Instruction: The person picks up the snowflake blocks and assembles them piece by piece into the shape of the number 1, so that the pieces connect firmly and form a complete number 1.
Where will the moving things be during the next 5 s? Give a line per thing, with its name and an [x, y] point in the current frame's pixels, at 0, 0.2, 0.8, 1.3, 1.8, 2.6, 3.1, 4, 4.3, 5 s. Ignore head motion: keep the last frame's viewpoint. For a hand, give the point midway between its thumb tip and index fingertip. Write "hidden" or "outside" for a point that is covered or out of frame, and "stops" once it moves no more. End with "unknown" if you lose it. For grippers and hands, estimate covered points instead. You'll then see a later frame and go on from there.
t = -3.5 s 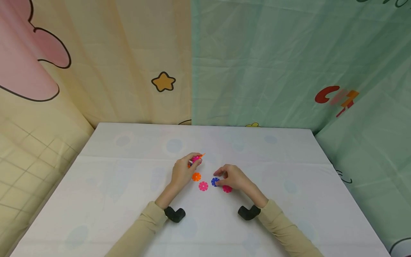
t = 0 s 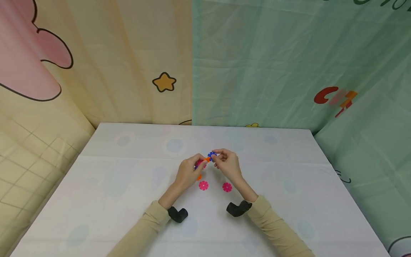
multicolored chain of snowflake blocks: [199, 165] [198, 164] [197, 163] [196, 163] stops
blue snowflake block: [212, 156] [211, 156] [210, 156] [207, 155] [204, 153] [200, 150] [201, 150] [201, 153] stops
magenta snowflake block: [227, 187] [227, 187] [227, 187] [227, 187] [227, 187] [227, 187] [227, 187] [228, 187] [228, 185] [224, 165]
left hand: [205, 163] [204, 162] [205, 159] [204, 158] [201, 156] [198, 154] [199, 154] [199, 156] stops
right hand: [210, 155] [210, 155] [210, 153] [209, 153] [214, 162] [223, 179] [226, 186] [228, 188] [227, 188] [222, 165]

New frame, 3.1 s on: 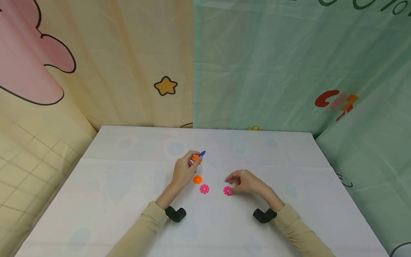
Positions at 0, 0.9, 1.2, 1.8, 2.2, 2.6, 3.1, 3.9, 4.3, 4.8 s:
magenta snowflake block: [228, 191] [229, 190] [229, 189] [225, 168] [220, 159] [217, 154] [214, 153] [212, 154] stops
right hand: [227, 189] [229, 192] [228, 191] [223, 168] [219, 158] [215, 153] [212, 151] stops

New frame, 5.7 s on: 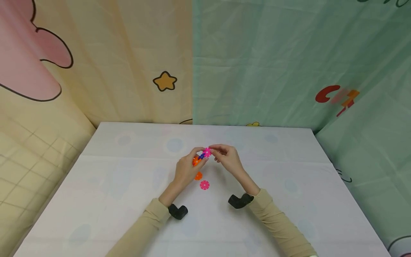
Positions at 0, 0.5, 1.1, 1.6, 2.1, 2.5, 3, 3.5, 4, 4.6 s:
pink snowflake block: [204, 185] [204, 185] [204, 185] [204, 185] [204, 185] [205, 184] [208, 180] [214, 159] [215, 148] [215, 149]
left hand: [204, 155] [202, 154] [197, 155] [195, 155] [195, 154] [195, 156] [196, 157] [197, 159] [199, 161] [201, 161]
right hand: [209, 150] [208, 149] [209, 159] [205, 175] [202, 183] [203, 186] [207, 179] [213, 159] [215, 147] [214, 148]

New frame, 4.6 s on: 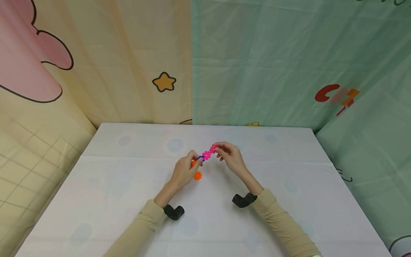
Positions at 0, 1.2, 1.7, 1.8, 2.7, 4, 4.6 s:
left hand: [200, 161] [202, 161] [203, 161] [204, 162] [206, 157] [206, 154] [203, 154]

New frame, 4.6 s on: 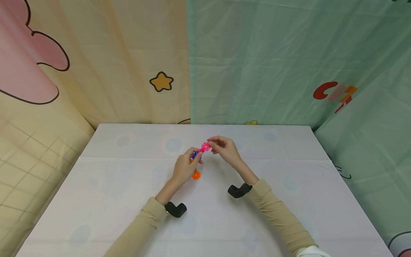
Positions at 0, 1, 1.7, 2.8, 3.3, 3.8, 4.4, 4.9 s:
orange snowflake block: [196, 175] [196, 175] [196, 175] [196, 175] [198, 173] [209, 156] [212, 144] [211, 143]
left hand: [201, 154] [202, 155] [199, 154] [192, 151] [192, 152] [194, 153] [195, 155] [198, 156]
right hand: [207, 142] [207, 144] [207, 142] [194, 175] [198, 172] [207, 154] [211, 143] [210, 142]

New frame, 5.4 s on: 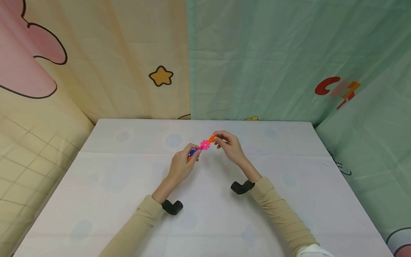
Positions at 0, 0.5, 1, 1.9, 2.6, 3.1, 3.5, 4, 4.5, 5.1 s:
multicolored chain of snowflake blocks: [189, 158] [190, 158] [190, 158] [192, 157] [194, 156] [193, 170] [203, 166] [207, 168] stops
blue snowflake block: [192, 152] [192, 153] hidden hidden hidden hidden [208, 152] [209, 155] [209, 156] [210, 159]
magenta snowflake block: [198, 148] [199, 149] [199, 150] [200, 151] [200, 150] [204, 150] [210, 146] [211, 148] [210, 150] [211, 152]
pink snowflake block: [205, 145] [205, 145] [206, 145] [206, 148] [206, 147] [209, 145] [213, 141] [212, 143] [211, 145] [212, 147]
left hand: [198, 151] [200, 151] [201, 151] [200, 153] [201, 151] [205, 154] [208, 148] [208, 148] [199, 162] [204, 175]

